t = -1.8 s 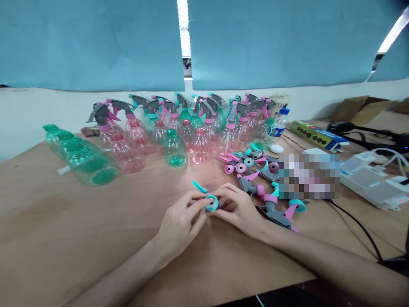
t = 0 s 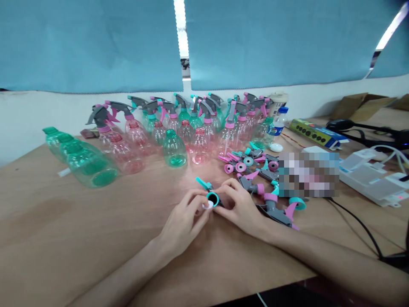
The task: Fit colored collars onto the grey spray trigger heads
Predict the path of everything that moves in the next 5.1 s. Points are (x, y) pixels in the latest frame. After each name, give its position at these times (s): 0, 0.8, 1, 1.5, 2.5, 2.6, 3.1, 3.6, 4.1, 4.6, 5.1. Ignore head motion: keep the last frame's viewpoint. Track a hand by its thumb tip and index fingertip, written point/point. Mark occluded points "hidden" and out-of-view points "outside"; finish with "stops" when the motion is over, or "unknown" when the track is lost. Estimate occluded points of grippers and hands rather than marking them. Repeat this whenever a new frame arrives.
small white gasket disc: (209, 204) (194, 190) (194, 190) (210, 208) (212, 206) (212, 206) (214, 204) (212, 207) stops
left hand: (206, 209)/(209, 209) (198, 188)/(193, 193) (199, 190)/(196, 188) (208, 205)/(215, 205) (213, 214)/(217, 212) (214, 215)/(217, 212) (210, 212)/(215, 210) (209, 213)/(212, 206) (208, 211)/(211, 209) (213, 217)/(210, 213) (212, 214)/(209, 208)
right hand: (214, 205)/(211, 197) (212, 206)/(212, 198) (212, 206)/(213, 198) (213, 212)/(211, 204) stops

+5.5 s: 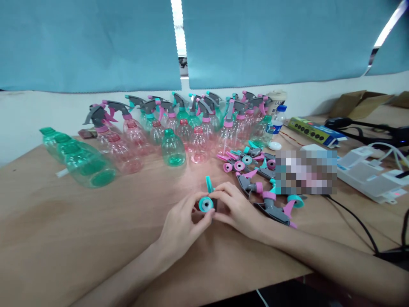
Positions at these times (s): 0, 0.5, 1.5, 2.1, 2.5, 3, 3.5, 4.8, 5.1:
grey spray head with teal collar: (209, 201) (170, 182) (156, 191) stops
grey spray head with pink collar: (247, 183) (247, 183) (247, 183) (256, 187) (207, 187) (206, 197) (212, 192) stops
small white gasket disc: hidden hidden hidden hidden (202, 186) (208, 192) (213, 197) stops
left hand: (208, 209)/(208, 196) (162, 174)/(162, 182) (190, 182)/(188, 178) (264, 196)/(261, 186) (211, 191)/(205, 183) (211, 209)/(207, 201) (210, 205)/(208, 201) (206, 207)/(212, 196) (205, 206)/(212, 195)
right hand: (209, 215)/(205, 199) (213, 202)/(213, 187) (208, 220)/(213, 221) (219, 224)/(225, 230) (217, 204)/(216, 198) (207, 209)/(204, 196) (212, 200)/(208, 192) stops

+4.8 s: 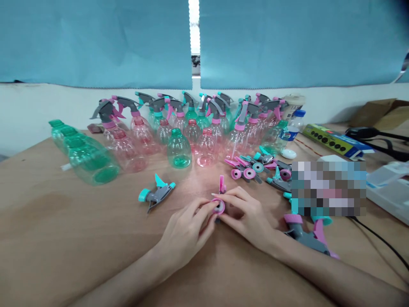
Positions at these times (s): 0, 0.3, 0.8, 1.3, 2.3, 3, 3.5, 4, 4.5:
left hand: (212, 217)/(219, 205) (210, 216)/(219, 204) (212, 219)/(220, 203) (211, 218)/(218, 203) (213, 217)/(218, 204) (213, 218)/(217, 207) (212, 214)/(217, 212) (210, 211)/(214, 214) (206, 208)/(210, 214)
right hand: (219, 211)/(213, 198) (220, 211)/(213, 198) (221, 210)/(212, 195) (220, 210)/(211, 197) (221, 211)/(213, 197) (220, 213)/(210, 198) (218, 214)/(209, 201) (214, 219)/(209, 208) (215, 216)/(213, 202)

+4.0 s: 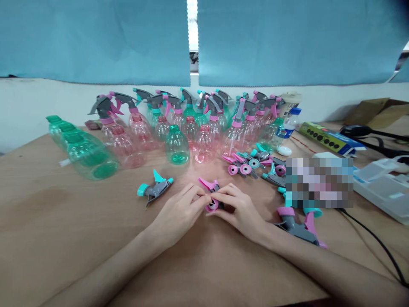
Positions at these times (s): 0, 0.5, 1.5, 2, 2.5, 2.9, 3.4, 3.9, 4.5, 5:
grey spray head with pink collar: (213, 200) (214, 197) (214, 202) (214, 205) (216, 205) (211, 207) (216, 202) (213, 208) (218, 189) (184, 176)
small white gasket disc: (212, 204) (212, 205) (214, 206) (214, 210) (214, 210) (214, 208) (213, 205) (211, 212) (216, 193) (176, 178)
left hand: (207, 204)/(210, 207) (202, 202)/(206, 207) (208, 217)/(214, 216) (205, 210)/(210, 209) (206, 210)/(210, 209) (207, 213)/(208, 213) (206, 205)/(210, 207) (205, 206)/(212, 210) (200, 207)/(210, 203) (204, 211)/(204, 216)
right hand: (211, 212)/(206, 202) (212, 210)/(209, 196) (212, 215)/(210, 204) (213, 215)/(209, 208) (214, 213)/(208, 207) (213, 215)/(207, 214) (212, 209)/(210, 202) (210, 217)/(208, 208) (216, 199)/(215, 190) (176, 184)/(174, 176)

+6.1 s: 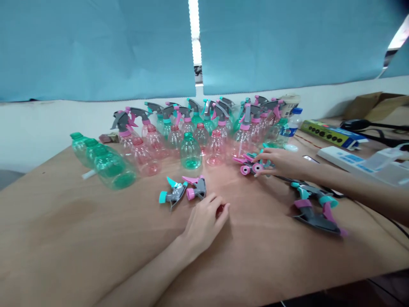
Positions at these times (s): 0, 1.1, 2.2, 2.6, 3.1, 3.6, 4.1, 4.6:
grey spray head with pink collar: (257, 167) (232, 204) (241, 200) (241, 200) (239, 202) (238, 203) (242, 190) (241, 195)
small white gasket disc: hidden (235, 205) (238, 201) (238, 202) (237, 203) (236, 204) (226, 195) (223, 192)
left hand: (226, 205)/(225, 214) (229, 202)/(228, 203) (232, 203)/(240, 199) (232, 202)/(240, 202) (233, 203)/(235, 206) (231, 203)/(233, 209) (220, 197)/(223, 200) (223, 194)/(223, 198)
right hand: (253, 172)/(252, 163) (238, 209)/(234, 203) (239, 205)/(236, 197) (239, 207)/(237, 199) (237, 208)/(233, 199) (236, 213)/(233, 201) (242, 198)/(241, 191) (243, 203)/(241, 193)

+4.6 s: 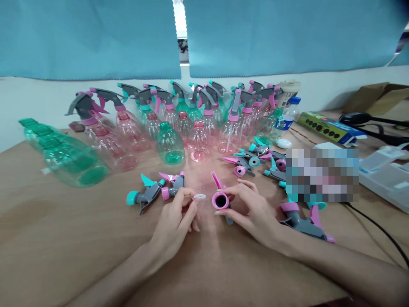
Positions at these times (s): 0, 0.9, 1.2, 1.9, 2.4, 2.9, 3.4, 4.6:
grey spray head with pink collar: (222, 198) (221, 200) (221, 200) (221, 200) (219, 215) (221, 208) stops
small white gasket disc: (199, 196) (202, 201) (203, 200) (208, 209) (212, 219) (218, 210) (219, 213) (221, 213)
left hand: (199, 200)/(199, 203) (193, 201)/(198, 203) (202, 201)/(202, 198) (194, 195)/(198, 198) (212, 219)/(220, 205) (209, 219)/(212, 207) (215, 231)/(221, 222) (219, 235)/(225, 223)
right hand: (221, 209)/(219, 199) (219, 214)/(218, 201) (218, 213)/(218, 203) (219, 214)/(219, 203) (217, 233)/(215, 215) (221, 223)/(219, 208) (221, 222)/(220, 210) (221, 222)/(218, 207)

